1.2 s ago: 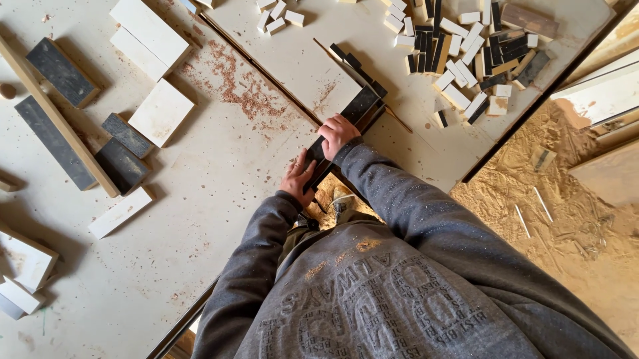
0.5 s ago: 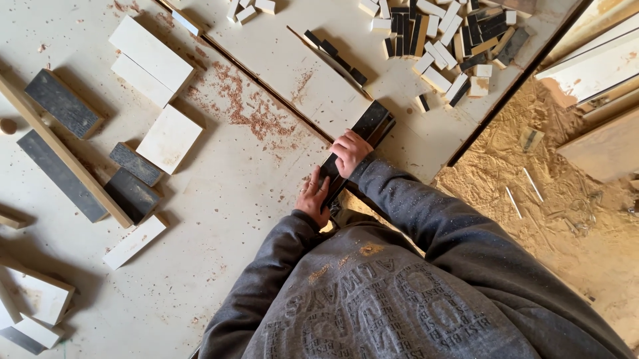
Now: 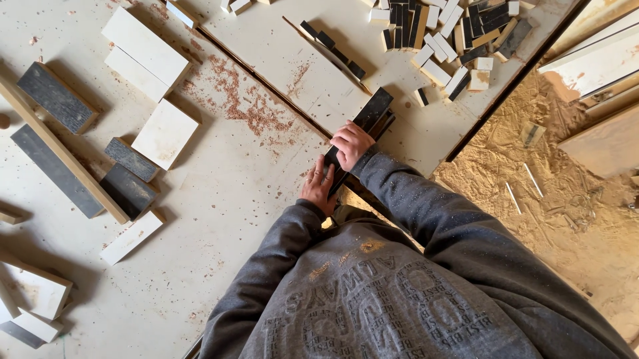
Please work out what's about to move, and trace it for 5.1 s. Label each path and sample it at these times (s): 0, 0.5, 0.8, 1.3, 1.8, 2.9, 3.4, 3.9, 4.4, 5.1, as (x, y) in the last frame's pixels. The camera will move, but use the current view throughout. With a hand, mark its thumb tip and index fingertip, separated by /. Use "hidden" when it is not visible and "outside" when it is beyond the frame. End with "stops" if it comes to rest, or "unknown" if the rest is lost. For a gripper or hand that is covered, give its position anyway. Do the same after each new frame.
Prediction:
long black-faced wooden strip: (359, 125) (359, 123) (359, 123) (358, 122) (357, 122) (352, 128) (369, 135) stops
white sliding saw table: (177, 214) (178, 217) (178, 216) (178, 218) (178, 218) (180, 220) (187, 228) stops
left hand: (331, 198)/(333, 164) (330, 196)/(333, 164) (332, 195)/(333, 163) (332, 195)/(332, 163) (331, 193)/(331, 162) (332, 193)/(331, 162) (343, 203)/(347, 173) (346, 199)/(348, 166) stops
right hand: (341, 146)/(334, 141) (341, 146)/(333, 142) (341, 145)/(333, 142) (339, 143)/(332, 141) (338, 143)/(331, 140) (339, 143)/(334, 142) (352, 157)/(344, 152) (351, 153)/(344, 149) stops

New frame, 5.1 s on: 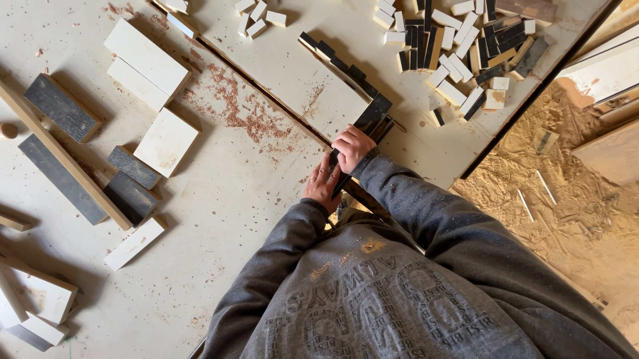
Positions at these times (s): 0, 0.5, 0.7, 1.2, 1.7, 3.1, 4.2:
long black-faced wooden strip: (361, 128) (359, 127) (358, 127) (356, 127) (348, 126) (360, 136) (359, 134)

